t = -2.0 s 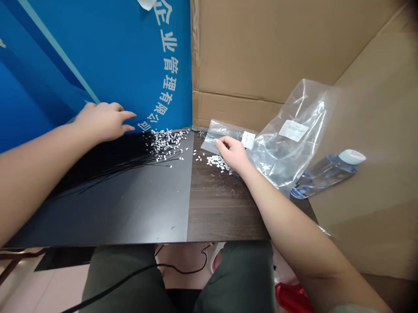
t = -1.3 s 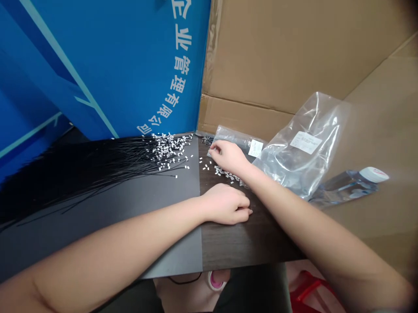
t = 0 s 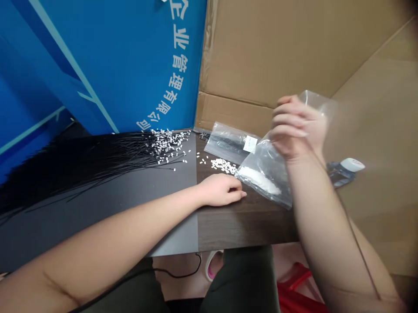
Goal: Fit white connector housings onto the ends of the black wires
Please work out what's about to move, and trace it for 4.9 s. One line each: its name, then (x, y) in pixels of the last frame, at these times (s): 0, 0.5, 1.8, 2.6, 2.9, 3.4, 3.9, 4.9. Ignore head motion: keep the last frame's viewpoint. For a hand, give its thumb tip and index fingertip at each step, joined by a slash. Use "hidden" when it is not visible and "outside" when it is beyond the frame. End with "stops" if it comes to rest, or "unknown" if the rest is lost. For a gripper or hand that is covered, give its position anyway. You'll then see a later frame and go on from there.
thin black wire: (278, 170) (229, 208) (176, 221) (181, 212) stops
small white connector housing: hidden hidden (216, 161) (211, 154) (210, 156) (206, 155) hidden hidden
left hand: (246, 196)/(235, 199) (220, 160)/(218, 162) (210, 159)/(207, 161) (213, 161)/(209, 165) (209, 157)/(206, 162) (213, 157)/(207, 160) (212, 160)/(208, 162) (213, 156)/(210, 165)
right hand: (257, 102)/(251, 127) (214, 149)/(215, 153) (216, 155)/(219, 157) (213, 154)/(214, 153) (212, 155)/(212, 154) (211, 154)/(207, 156) (211, 156)/(206, 158) (209, 159)/(207, 158)

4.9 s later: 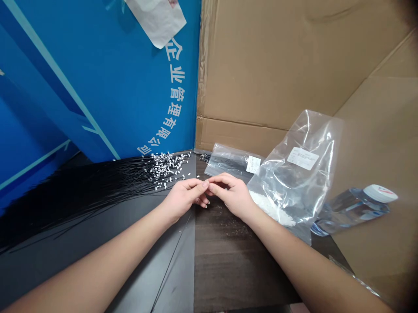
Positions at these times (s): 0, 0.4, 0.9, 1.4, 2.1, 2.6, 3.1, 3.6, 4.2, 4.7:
thin black wire: (175, 251) (173, 252) (172, 249) (174, 252) (183, 257) stops
small white connector housing: hidden (208, 182) (211, 184) (213, 186) hidden hidden hidden hidden (214, 183) (217, 187)
left hand: (211, 184)/(210, 192) (213, 189)/(209, 194) (213, 186)/(211, 192) (215, 188)/(213, 194) (217, 192)/(216, 197) stops
right hand: (207, 186)/(206, 185) (207, 188)/(205, 181) (209, 184)/(205, 189) (215, 174)/(212, 178) (210, 182)/(207, 183) (212, 180)/(212, 182) (211, 181)/(212, 182) (214, 180)/(214, 182) (216, 179)/(216, 181) (217, 176)/(219, 179)

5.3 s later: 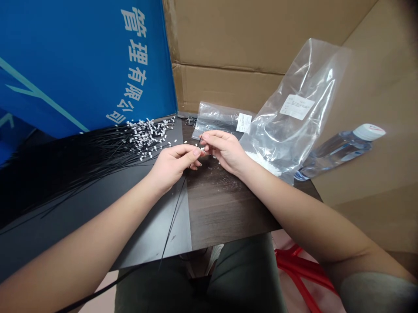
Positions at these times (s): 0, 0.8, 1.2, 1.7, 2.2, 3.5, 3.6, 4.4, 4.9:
thin black wire: (174, 214) (177, 215) (183, 209) (183, 211) (185, 215) (188, 215) stops
small white connector housing: (202, 150) (202, 150) (198, 148) (193, 146) (195, 147) (194, 149) (194, 150) hidden hidden
left hand: (204, 151)/(204, 154) (207, 155)/(206, 157) (192, 140)/(191, 145) (198, 144)/(194, 153) (200, 149)/(195, 157) (197, 150)/(193, 152) (197, 150)/(193, 152) (193, 151)/(191, 156) (192, 151)/(191, 155)
right hand: (201, 135)/(202, 139) (199, 138)/(203, 143) (201, 140)/(206, 144) (195, 148)/(200, 152) (196, 149)/(198, 153) (192, 151)/(200, 153) (191, 152)/(199, 154) (194, 155)/(197, 158) (194, 155)/(196, 157)

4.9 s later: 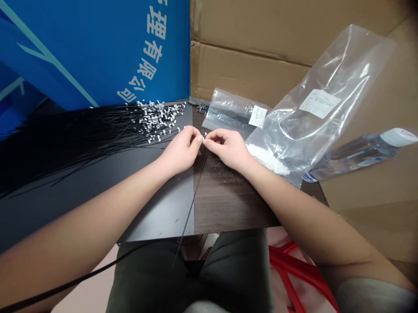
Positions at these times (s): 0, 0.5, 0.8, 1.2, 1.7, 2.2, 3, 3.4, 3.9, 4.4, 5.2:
thin black wire: (193, 201) (192, 199) (191, 199) (192, 198) (193, 200) (193, 198) (195, 199) (195, 199) (194, 198) (202, 198) (205, 203)
small white connector housing: hidden (205, 136) (205, 136) (204, 135) (202, 135) (200, 135) (201, 137) (204, 138) (198, 132) (204, 142) (205, 145)
left hand: (201, 138)/(200, 142) (209, 139)/(201, 140) (208, 139)/(201, 139) (208, 138)/(203, 140) (207, 138)/(201, 140) (199, 133)/(195, 136) (201, 134)/(199, 136) (205, 139)/(201, 142) (200, 132)/(195, 135) (203, 142)/(201, 142) (203, 145)/(198, 145)
right hand: (203, 142)/(205, 145) (204, 139)/(206, 141) (205, 139)/(206, 141) (205, 139)/(206, 142) (204, 139)/(205, 142) (203, 138)/(206, 141) (206, 139)/(207, 141) (205, 140)/(207, 143) (202, 142)/(206, 146) (201, 150)/(206, 152) (201, 155)/(211, 157)

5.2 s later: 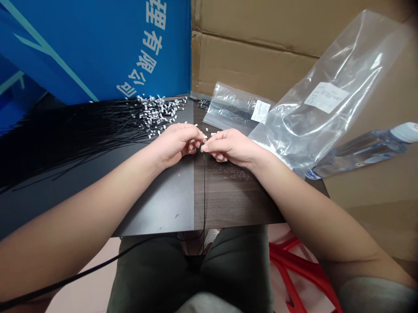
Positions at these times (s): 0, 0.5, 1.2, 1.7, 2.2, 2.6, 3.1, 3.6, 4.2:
thin black wire: (205, 199) (204, 188) (206, 189) (206, 190) (206, 190) (213, 205) (217, 206) stops
right hand: (201, 150)/(211, 153) (206, 136)/(210, 139) (207, 139)/(212, 141) (206, 140)/(213, 142) (207, 140)/(211, 143) (204, 149)/(214, 150) (202, 154)/(215, 153) stops

